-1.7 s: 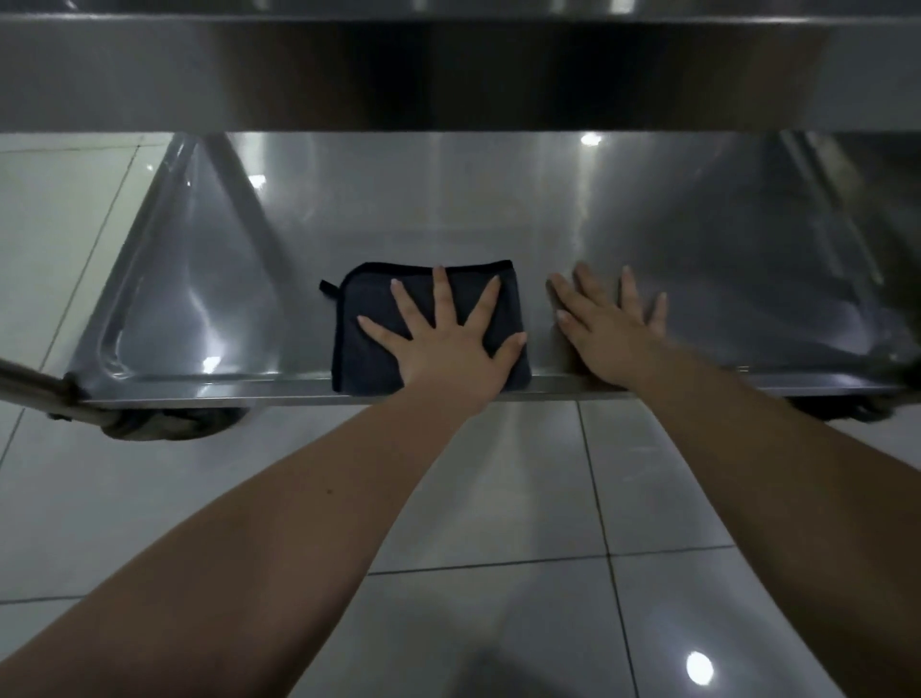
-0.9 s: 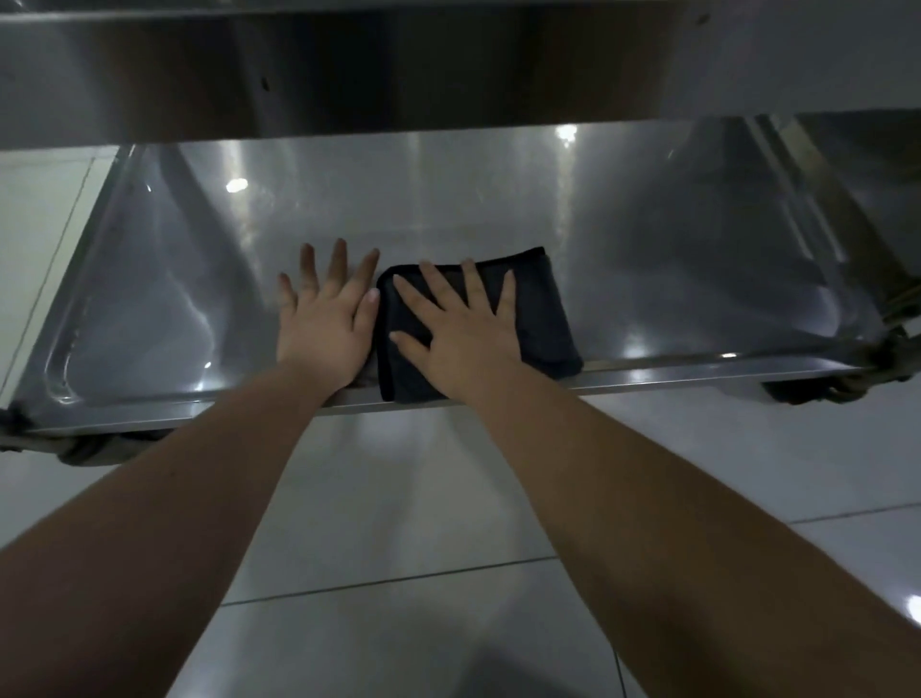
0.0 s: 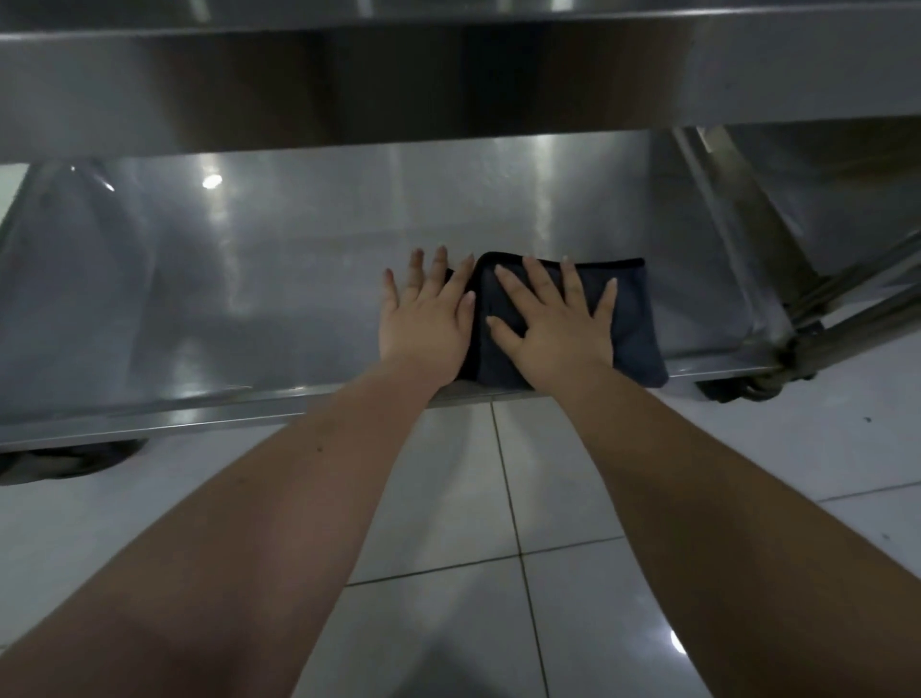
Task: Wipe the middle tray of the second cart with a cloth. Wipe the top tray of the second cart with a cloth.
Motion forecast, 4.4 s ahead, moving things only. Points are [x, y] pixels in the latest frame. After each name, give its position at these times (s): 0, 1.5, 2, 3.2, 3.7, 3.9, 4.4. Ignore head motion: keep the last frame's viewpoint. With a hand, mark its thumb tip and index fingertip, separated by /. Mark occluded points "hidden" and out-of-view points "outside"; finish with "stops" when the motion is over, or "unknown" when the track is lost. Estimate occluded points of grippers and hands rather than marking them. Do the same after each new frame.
dark grey cleaning cloth: [564, 322] [607, 352] outside hidden hidden hidden hidden
left hand: [468, 291]/[466, 251] [535, 361]/[563, 315] [914, 363]/outside unknown
right hand: [490, 317]/[503, 264] [671, 352]/[644, 316] outside unknown

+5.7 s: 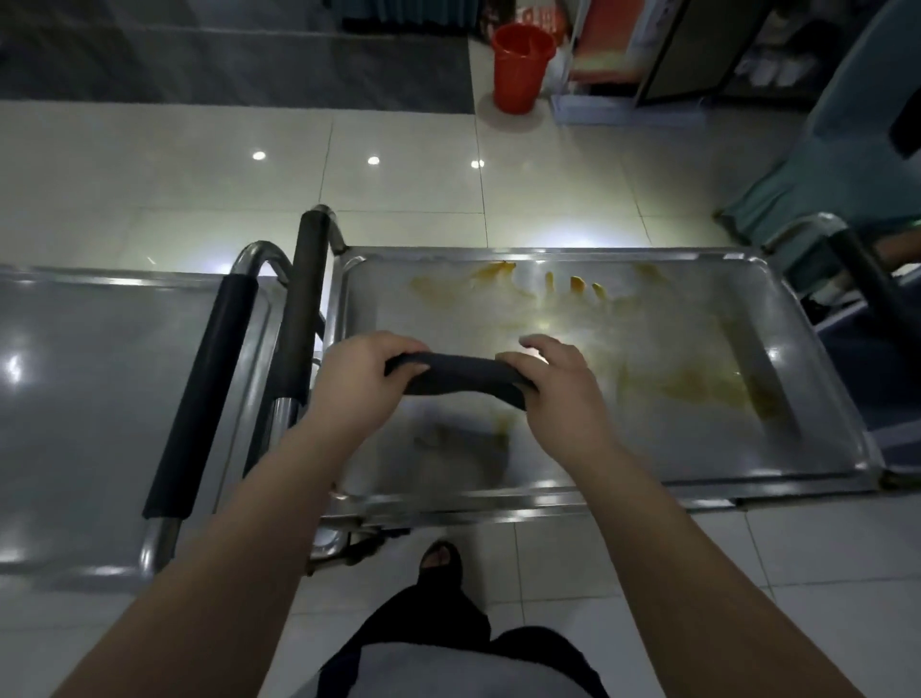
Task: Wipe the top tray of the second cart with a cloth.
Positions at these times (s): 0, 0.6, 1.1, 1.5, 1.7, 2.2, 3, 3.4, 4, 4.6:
dark grey cleaning cloth: [460, 377] [421, 444] [416, 449] [406, 439] [394, 390] [412, 441] [400, 376] [400, 290] [404, 358] [409, 322]
left hand: [420, 362]/[432, 353] [404, 467]/[406, 430] [468, 448]/[431, 407] [458, 435]/[423, 392] [443, 390]/[410, 350] [466, 442]/[427, 399] [450, 375]/[417, 340] [448, 287]/[417, 258] [452, 359]/[421, 322] [455, 324]/[426, 292]
right hand: [529, 382]/[505, 358] [460, 473]/[455, 434] [516, 423]/[540, 385] [507, 426]/[520, 392] [509, 425]/[520, 393] [508, 421]/[521, 387] [487, 374]/[487, 343] stops

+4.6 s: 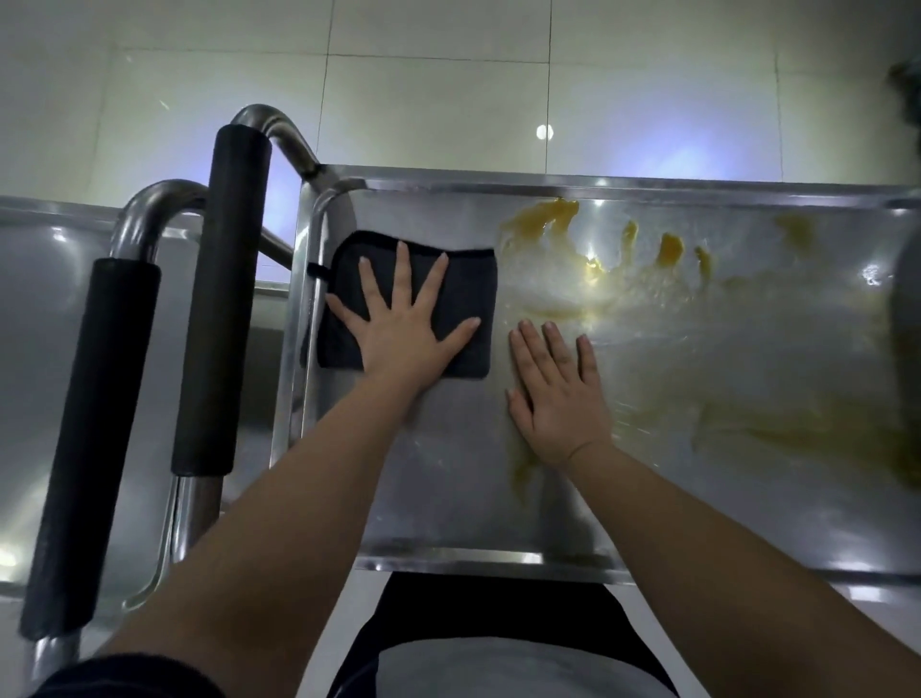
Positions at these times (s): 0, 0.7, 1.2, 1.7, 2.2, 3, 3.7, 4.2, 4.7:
dark grey cleaning cloth: [409, 307] [510, 493] [553, 495] [557, 493] [549, 283] [559, 353] [554, 259] [571, 250] [645, 252]
left hand: [475, 315]/[437, 255] [585, 501]/[532, 437] [478, 427]/[444, 377] [445, 286]/[435, 241] [438, 282]/[431, 238] [427, 284]/[421, 235] [431, 282]/[418, 234] [450, 286]/[442, 238] [445, 285]/[440, 239]
right hand: [514, 385]/[521, 334] [538, 368]/[537, 322] [542, 447]/[536, 393] [504, 480]/[524, 423] [498, 269]/[519, 216] [501, 350]/[528, 297] [487, 261]/[515, 207] [517, 254]/[538, 205] [584, 239]/[617, 198]

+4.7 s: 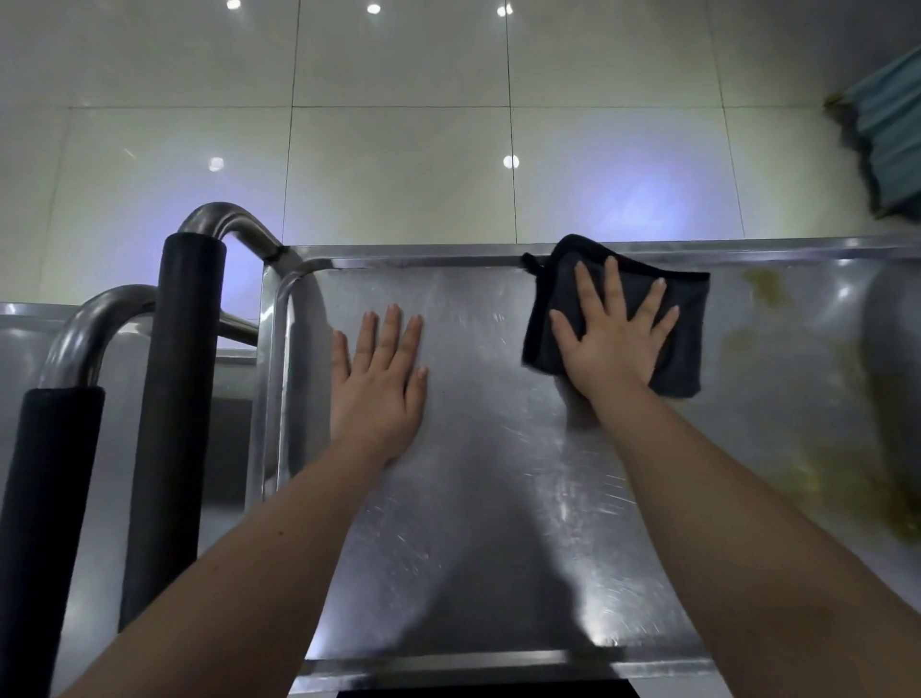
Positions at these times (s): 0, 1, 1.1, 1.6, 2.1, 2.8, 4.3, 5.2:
dark grey cleaning cloth: [619, 319] [680, 313] [681, 312] [557, 331] [640, 383] [528, 434] [446, 566] [659, 551]
left hand: [418, 366]/[411, 316] [419, 365]/[413, 315] [419, 365]/[413, 316] [420, 364]/[413, 317] [420, 366]/[412, 316] [419, 367]/[414, 318] [416, 367]/[411, 319] [586, 402]/[596, 348]
right hand: [557, 310]/[587, 265] [621, 311]/[647, 265] [629, 312]/[652, 264] [504, 341]/[528, 285] [595, 383]/[623, 331] [482, 447]/[504, 386] [399, 601]/[399, 526] [604, 552]/[632, 489]

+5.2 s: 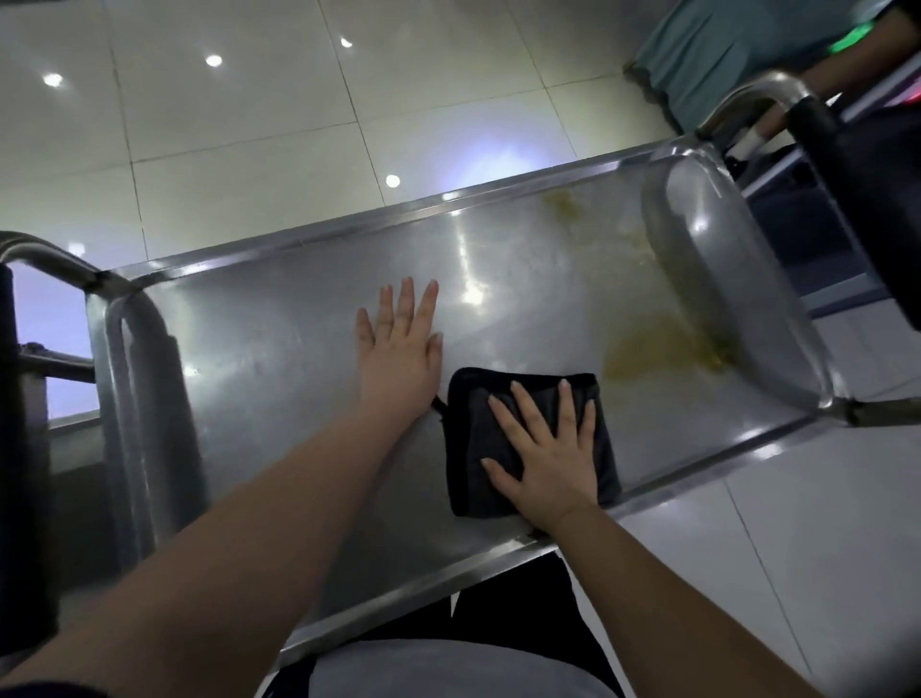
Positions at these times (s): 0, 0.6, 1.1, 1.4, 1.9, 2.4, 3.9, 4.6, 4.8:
dark grey cleaning cloth: [530, 442] [629, 422] [571, 264] [562, 249] [609, 349] [554, 225] [658, 208] [600, 216] [620, 217]
left hand: [432, 334]/[425, 283] [463, 297]/[447, 257] stops
right hand: [485, 459]/[497, 399] [591, 439]/[593, 386] [537, 279]/[536, 232] [531, 266]/[530, 225] [576, 375]/[564, 322] [523, 241]/[518, 194] [625, 210]/[633, 177] [568, 227]/[566, 189] [584, 226]/[589, 188]

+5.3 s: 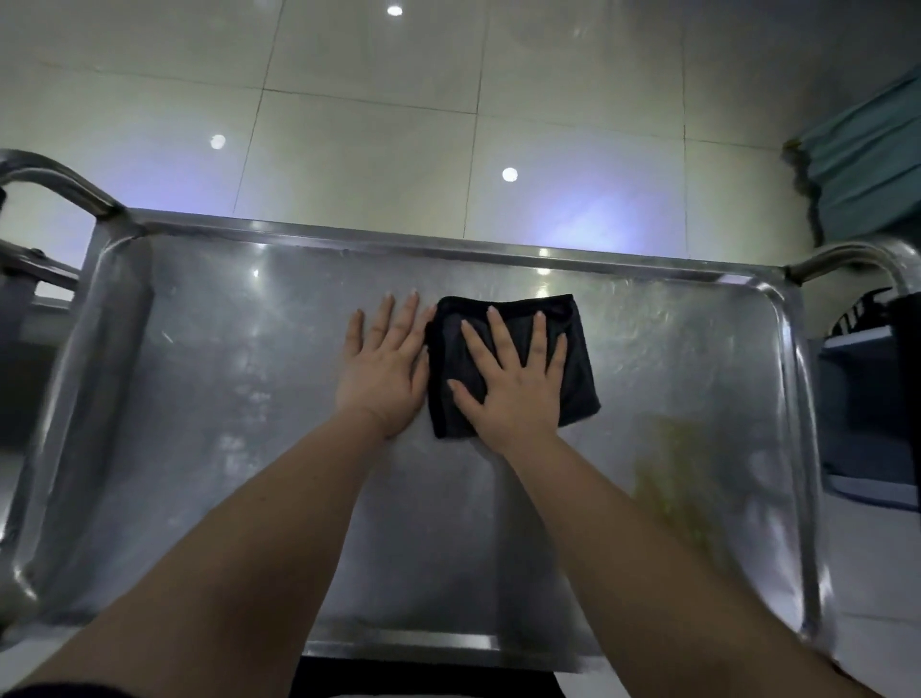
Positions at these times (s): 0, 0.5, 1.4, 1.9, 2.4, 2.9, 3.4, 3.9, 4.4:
dark grey cleaning cloth: [512, 364] [512, 365] [675, 417] [560, 436] [699, 454] [593, 480] [668, 535] [678, 579] [744, 600]
left hand: [425, 351]/[424, 301] [426, 350]/[427, 300] [469, 378]/[463, 328] [477, 387]/[482, 339] [480, 386]/[482, 341] [488, 388]/[489, 344] [551, 447]/[562, 400] [554, 449]/[563, 404] [585, 434]/[595, 390]
right hand: [454, 379]/[473, 324] [450, 352]/[469, 297] [645, 408]/[677, 358] [503, 443]/[527, 383] [648, 447]/[680, 397] [549, 488]/[569, 425] [614, 541]/[640, 476] [631, 578]/[666, 515] [696, 602]/[725, 546]

